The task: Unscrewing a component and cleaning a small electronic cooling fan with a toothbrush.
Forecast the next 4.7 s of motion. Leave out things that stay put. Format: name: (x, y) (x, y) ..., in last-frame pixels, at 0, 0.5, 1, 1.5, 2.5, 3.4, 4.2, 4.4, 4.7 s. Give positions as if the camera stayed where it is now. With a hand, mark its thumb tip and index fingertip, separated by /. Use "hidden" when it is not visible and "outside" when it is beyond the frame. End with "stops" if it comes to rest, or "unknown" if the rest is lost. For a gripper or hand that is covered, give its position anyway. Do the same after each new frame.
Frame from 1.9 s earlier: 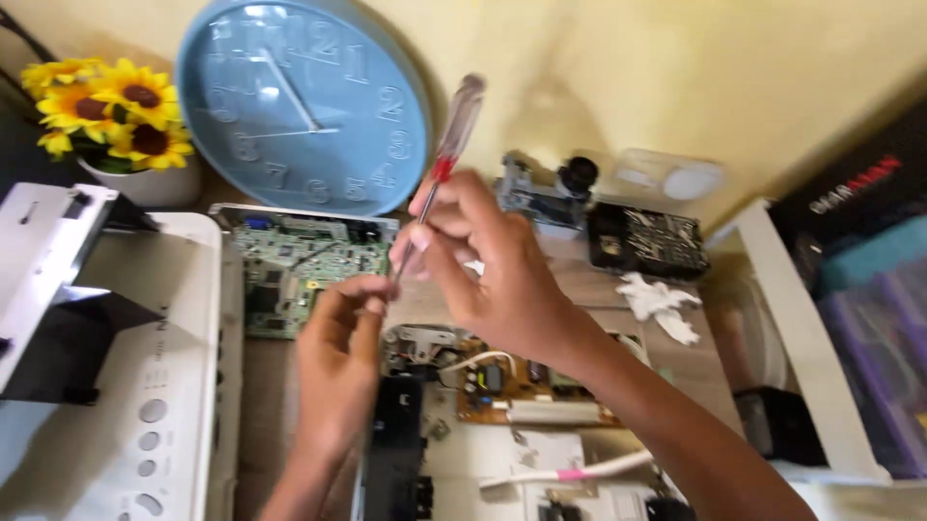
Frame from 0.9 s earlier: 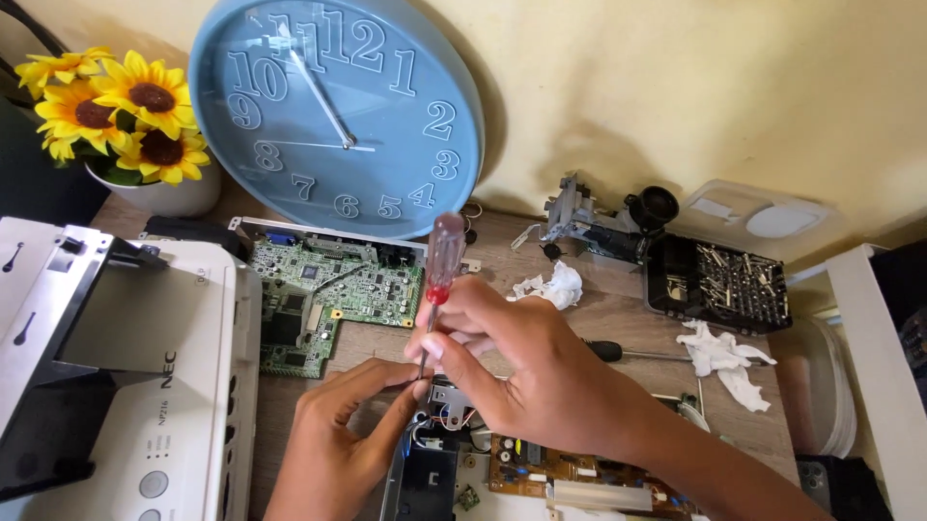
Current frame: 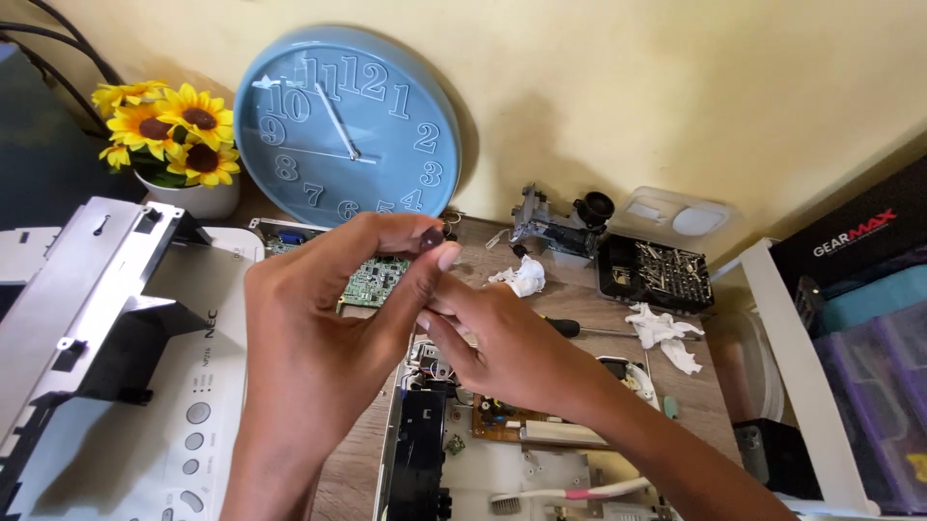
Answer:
screwdriver with clear and red handle: (430, 268) (429, 283) (455, 264) (445, 244) (458, 253) hidden hidden hidden hidden
left hand: (451, 257)/(435, 237) (436, 285)/(448, 212) (445, 269)/(457, 232) (453, 252)/(430, 250) (443, 264)/(454, 190) (463, 263)/(485, 234) (405, 232)/(394, 278) (389, 235)/(402, 283) (405, 228)/(418, 253)
right hand: (423, 327)/(412, 316) (418, 324)/(419, 334) (434, 340)/(443, 362) (459, 346)/(466, 350) (460, 342)/(462, 354) (456, 287)/(498, 329) (430, 285)/(453, 311) (430, 280)/(469, 307) (441, 269)/(468, 292)

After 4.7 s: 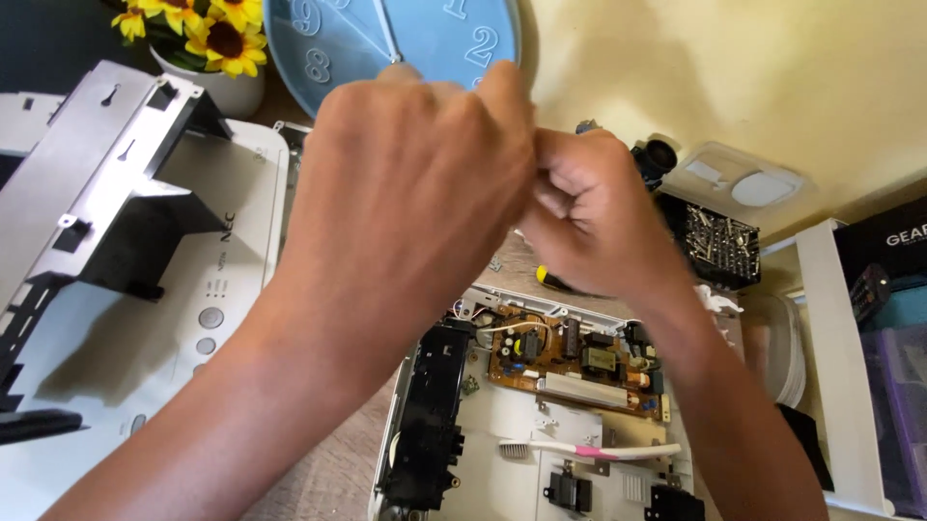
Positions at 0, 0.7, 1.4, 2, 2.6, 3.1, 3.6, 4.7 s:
screwdriver with clear and red handle: hidden (445, 222) (456, 216) (465, 212) (469, 210) (472, 209) (440, 231) (456, 228)
left hand: (462, 126)/(474, 159) (449, 101)/(399, 180) (549, 107)/(486, 217) (513, 127)/(443, 174) (554, 158)/(403, 213) (470, 185)/(464, 160) (427, 135)/(385, 192) (442, 157)/(360, 197)
right hand: (495, 186)/(523, 215) (441, 171)/(477, 203) (510, 181)/(557, 227) (475, 183)/(502, 202) (493, 188)/(529, 227) (469, 208)/(480, 214) (436, 195)/(475, 226) (486, 202)/(484, 218)

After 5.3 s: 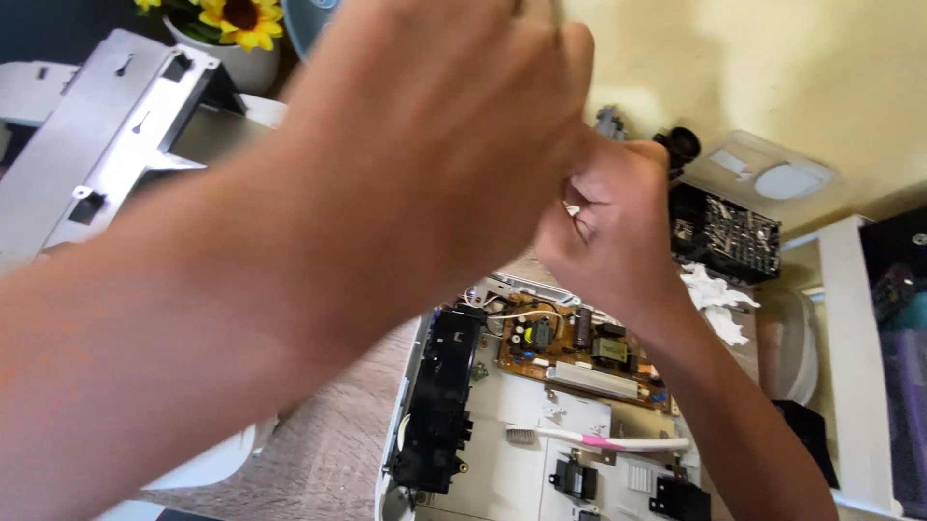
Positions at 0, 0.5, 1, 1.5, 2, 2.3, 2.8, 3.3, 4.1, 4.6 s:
screwdriver with clear and red handle: (479, 206) (478, 208) (468, 218) (459, 227) (527, 171) (540, 167) (538, 170) (558, 180) (918, 281) outside
left hand: (522, 119)/(497, 135) (549, 130)/(451, 135) (594, 123)/(505, 106) (605, 113)/(470, 108) (363, 274)/(411, 238) (430, 292)/(442, 281) (437, 276)/(434, 279) (415, 273)/(423, 278) (406, 276)/(430, 266) (388, 270)/(427, 263)
right hand: (546, 175)/(571, 215) (513, 180)/(531, 218) (510, 193)/(568, 244) (447, 219)/(487, 245) (477, 223)/(463, 167) (488, 219)/(472, 190) (490, 220)/(477, 203) (501, 224)/(500, 222) (798, 277)/(807, 285) (878, 328)/(895, 339)

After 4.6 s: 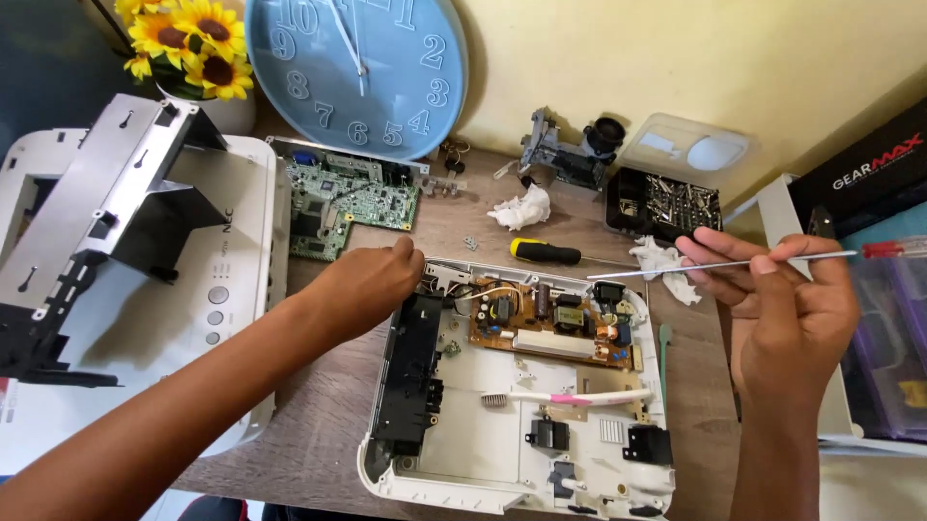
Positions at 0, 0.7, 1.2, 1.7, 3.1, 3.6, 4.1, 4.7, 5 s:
screwdriver with clear and red handle: (826, 256) (775, 246) (701, 262) (675, 293) hidden hidden hidden hidden hidden
small square fan-like speaker in metal bracket: (448, 275) (448, 275) (441, 274) (448, 272) (478, 234) (502, 247) (464, 241) (519, 309) (519, 306)
teal toothbrush: (665, 365) (665, 365) (665, 365) (665, 365) (665, 365) (667, 376) (662, 366) (706, 336) (591, 318)
left hand: (369, 277)/(403, 268) (347, 271)/(348, 287) (451, 288)/(447, 261) (459, 276)/(451, 260) (459, 204)/(498, 204) (493, 227)/(517, 228) (450, 210)/(503, 212) (509, 240)/(569, 291) (508, 247)/(563, 287)
right hand: (761, 253)/(773, 259) (733, 273)/(741, 237) (702, 298)/(694, 262) (682, 319)/(669, 292) (674, 320)/(674, 334) (669, 346)/(678, 371) (668, 365)/(676, 380) (712, 319)/(713, 332) (594, 330)/(570, 320)

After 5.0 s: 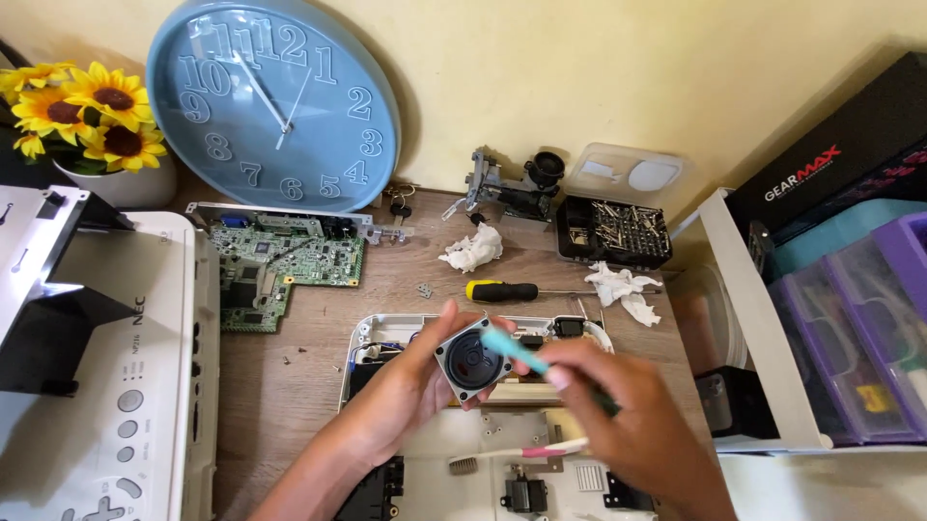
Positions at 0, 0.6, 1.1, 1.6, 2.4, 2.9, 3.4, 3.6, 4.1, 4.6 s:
small square fan-like speaker in metal bracket: (474, 360) (475, 366) (476, 363) (466, 333) (463, 344) (466, 344) (469, 351) (469, 344) (470, 340) (469, 348)
teal toothbrush: (547, 370) (516, 401) (562, 377) (524, 378) (512, 355) (521, 350) (516, 352) (524, 345) (518, 350) (527, 355)
left hand: (451, 305)/(516, 336) (468, 313)/(520, 351) (453, 330)/(517, 342) (435, 290)/(479, 339) (434, 292)/(505, 318) (438, 291)/(501, 325) (440, 293)/(494, 331) (437, 295)/(504, 298) (445, 304)/(502, 290) (444, 312)/(510, 300)
right hand: (553, 381)/(528, 371) (511, 408)/(513, 414) (562, 404)/(551, 378) (529, 399)/(520, 388) (553, 376)/(529, 354) (564, 367)/(539, 348) (553, 371)/(530, 350) (556, 366)/(536, 344) (552, 371)/(530, 353) (555, 371)/(536, 352)

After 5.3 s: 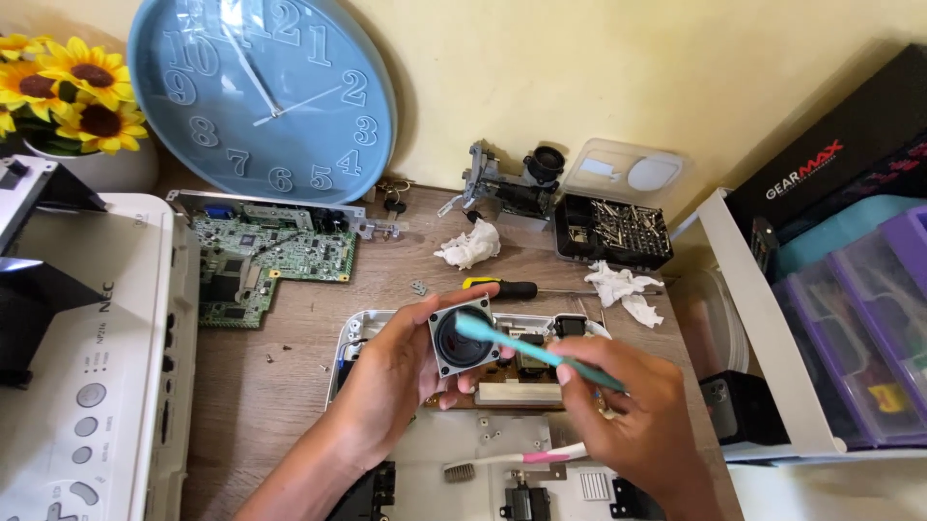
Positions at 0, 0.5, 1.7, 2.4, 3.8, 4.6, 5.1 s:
small square fan-like speaker in metal bracket: (463, 337) (462, 335) (469, 333) (459, 328) (443, 318) (458, 323) (445, 312)
teal toothbrush: (537, 353) (550, 350) (526, 369) (550, 363) (533, 364) (511, 378) (547, 353)
left hand: (432, 295)/(501, 286) (434, 297)/(497, 283) (435, 292)/(483, 267) (423, 286)/(482, 268) (423, 283)/(514, 353) (437, 285)/(503, 343) (419, 275)/(498, 330)
right hand: (563, 371)/(549, 355) (577, 366)/(557, 349) (549, 381)/(531, 369) (570, 371)/(553, 369) (561, 375)/(549, 369) (544, 392)/(530, 383) (575, 364)/(564, 368)

